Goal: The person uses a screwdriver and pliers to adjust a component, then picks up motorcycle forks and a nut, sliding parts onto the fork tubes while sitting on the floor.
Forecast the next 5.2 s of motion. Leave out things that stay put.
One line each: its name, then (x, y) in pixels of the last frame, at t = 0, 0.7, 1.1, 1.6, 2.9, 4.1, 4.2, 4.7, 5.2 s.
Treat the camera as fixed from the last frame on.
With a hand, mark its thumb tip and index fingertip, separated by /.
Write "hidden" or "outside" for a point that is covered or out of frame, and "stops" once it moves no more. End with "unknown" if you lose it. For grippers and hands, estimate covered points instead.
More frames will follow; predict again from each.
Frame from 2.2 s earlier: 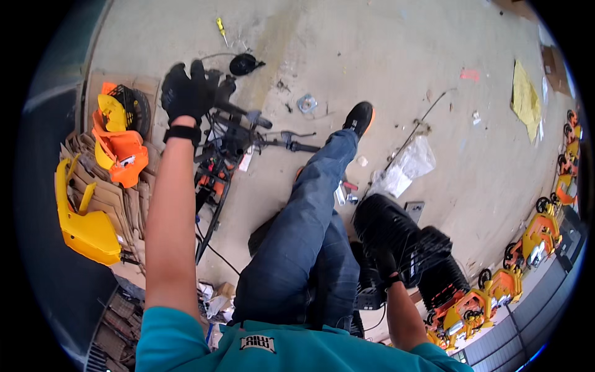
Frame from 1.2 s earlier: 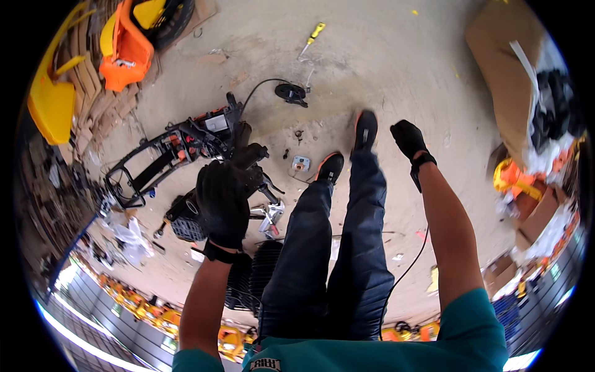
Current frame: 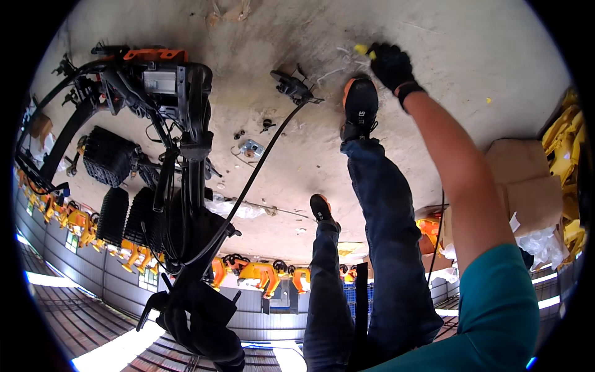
yellow-handled screwdriver: (366, 51) (296, 65) (291, 67) (330, 46) (233, 333) (152, 296) (148, 297) (105, 277) (71, 269)
metal driver bit with screw on its tip: hidden hidden hidden (317, 79) (240, 317) (173, 294) (168, 294) (125, 278) (78, 252)
left hand: (204, 319)/(189, 305) (186, 318)/(182, 306) (193, 321)/(184, 311) (190, 321)/(179, 306) (247, 322)/(241, 317) (173, 295)/(178, 295) (169, 296)/(174, 296) (125, 274)/(125, 269) (80, 261)/(81, 256)
right hand: (375, 57)/(374, 48) (302, 76)/(308, 71) (298, 73)/(304, 73) (321, 67)/(321, 72) (244, 320)/(242, 315) (165, 290)/(170, 289) (162, 291)/(165, 290) (119, 272)/(123, 273) (82, 260)/(83, 254)

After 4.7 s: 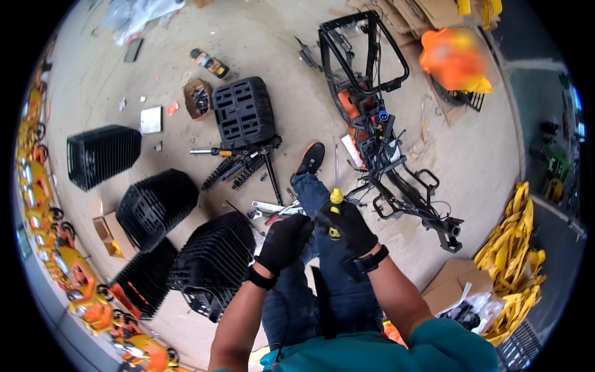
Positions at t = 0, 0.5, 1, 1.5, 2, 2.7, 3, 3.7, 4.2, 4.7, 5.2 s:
yellow-handled screwdriver: (336, 195) (392, 149) (392, 155) (366, 165) (345, 178) (330, 178) (319, 176) (325, 184) (324, 192) (325, 195) (316, 195)
metal driver bit with screw on its tip: (337, 225) (365, 138) (384, 132) (362, 150) (339, 165) (321, 161) (320, 166) (323, 172) (318, 180) (318, 183) (310, 181)
left hand: (310, 224)/(310, 219) (366, 144)/(371, 147) (385, 133)/(381, 142) (361, 147)/(356, 153) (339, 167)/(335, 168) (320, 162)/(319, 163) (320, 165)/(318, 166) (322, 169)/(318, 170) (317, 177)/(317, 175) (318, 180)/(317, 179) (311, 177)/(309, 174)
right hand: (322, 212)/(323, 218) (374, 150)/(366, 147) (384, 166)/(398, 158) (356, 173)/(367, 174) (336, 185)/(348, 186) (321, 181)/(327, 184) (312, 180)/(318, 183) (318, 181)/(316, 181) (311, 180)/(320, 182) (315, 187)/(320, 186) (311, 190)/(311, 183)

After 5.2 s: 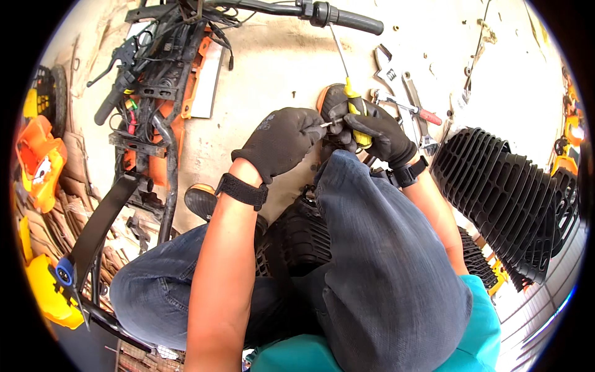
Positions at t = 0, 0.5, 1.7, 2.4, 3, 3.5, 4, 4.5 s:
yellow-handled screwdriver: (351, 91) (324, 107) (302, 98) (313, 80) (301, 106) (305, 83) (313, 95) (266, 136)
metal driver bit with screw on its tip: (330, 123) (315, 142) (276, 112) (275, 109) (271, 100) (279, 114) (284, 107) (298, 114)
left hand: (320, 130)/(316, 130) (309, 153)/(307, 162) (279, 121)/(291, 124) (279, 119)/(284, 125) (271, 108)/(265, 114) (271, 118)/(282, 129) (275, 116)/(288, 125) (294, 128)/(296, 132)
right hand: (349, 113)/(332, 115) (325, 143)/(321, 142) (324, 121)/(323, 96) (327, 114)/(328, 90) (324, 118)/(325, 99) (328, 111)/(330, 81) (319, 112)/(320, 96) (324, 119)/(322, 105)

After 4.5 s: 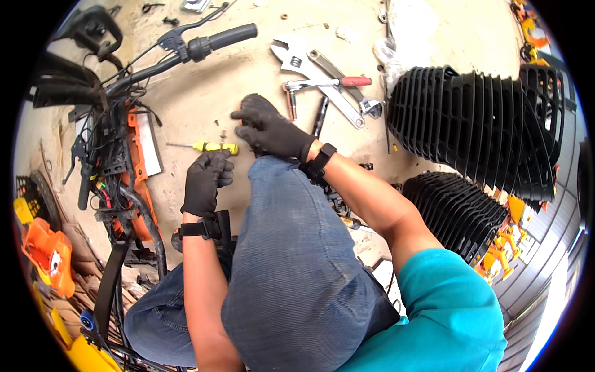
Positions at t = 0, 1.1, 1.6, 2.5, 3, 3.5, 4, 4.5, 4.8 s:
metal driver bit with screw on its tip: (222, 139) (214, 146) (214, 149) (223, 155) (215, 157) (208, 129) (214, 122) (218, 127) (221, 129)
dark-handled adjustable wrench: (344, 82) (344, 82) (337, 72) (403, 45) (322, 92) (244, 105) (241, 108) (233, 126) (238, 128)
left hand: (222, 153)/(228, 155) (221, 153)/(227, 148) (219, 154)/(222, 158) (225, 162)/(230, 166) (219, 171)/(220, 172) (208, 139)/(206, 139) (210, 129)/(205, 129) (212, 132)/(209, 133) (214, 133)/(209, 134)
right hand: (241, 135)/(239, 122) (337, 68)/(338, 63) (330, 73)/(340, 63) (419, 38)/(417, 34) (386, 53)/(372, 43) (302, 115)/(292, 96) (285, 130)/(290, 128) (282, 137)/(285, 130) (287, 138)/(291, 134)

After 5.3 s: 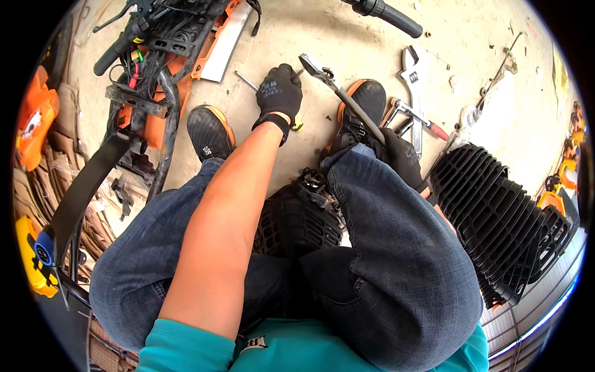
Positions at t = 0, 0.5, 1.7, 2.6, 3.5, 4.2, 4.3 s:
metal driver bit with screw on its tip: (300, 73) (299, 67) (301, 68) (328, 55) (357, 202) (334, 92) (336, 88)
dark-handled adjustable wrench: (344, 96) (340, 89) (342, 84) (363, 84) (379, 83) (401, 73) (407, 81)
left hand: (292, 77)/(287, 77) (292, 75)/(289, 73) (296, 77)/(290, 75) (320, 56)/(333, 60) (331, 246)/(366, 160) (329, 110)/(351, 107) (333, 102)/(354, 102)
right hand: (374, 142)/(376, 137) (366, 133)/(369, 124) (371, 125)/(375, 124) (377, 130)/(375, 136) (379, 120)/(386, 113) (401, 130)/(401, 118) (404, 132)/(404, 120)

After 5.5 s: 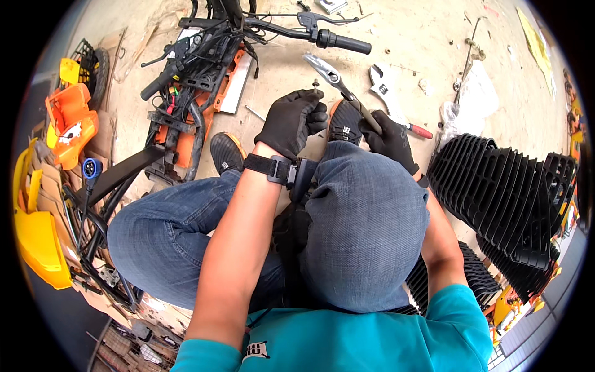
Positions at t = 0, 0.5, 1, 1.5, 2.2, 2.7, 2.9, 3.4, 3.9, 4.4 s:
metal driver bit with screw on its tip: (315, 86) (312, 91) (301, 84) (318, 63) (218, 208) (216, 170) (223, 169) (206, 181) (198, 189) hidden
dark-handled adjustable wrench: (348, 94) (359, 101) (378, 107) (399, 142) hidden hidden hidden hidden hidden hidden
left hand: (315, 92)/(323, 95) (311, 98)/(317, 97) (305, 94)/(312, 93) (307, 73)/(322, 53) (200, 231)/(172, 149) (211, 183)/(195, 129) (211, 187)/(195, 137) (215, 183)/(193, 138) (222, 180)/(199, 127) (245, 207)/(242, 170)
right hand: (367, 131)/(367, 125) (369, 135)/(377, 127) (383, 132)/(392, 127) (358, 75)/(349, 74) (264, 224)/(300, 226) (263, 190)/(271, 176) (259, 193)/(249, 161) (267, 221)/(226, 187) (275, 237)/(204, 208) (264, 244)/(269, 206)

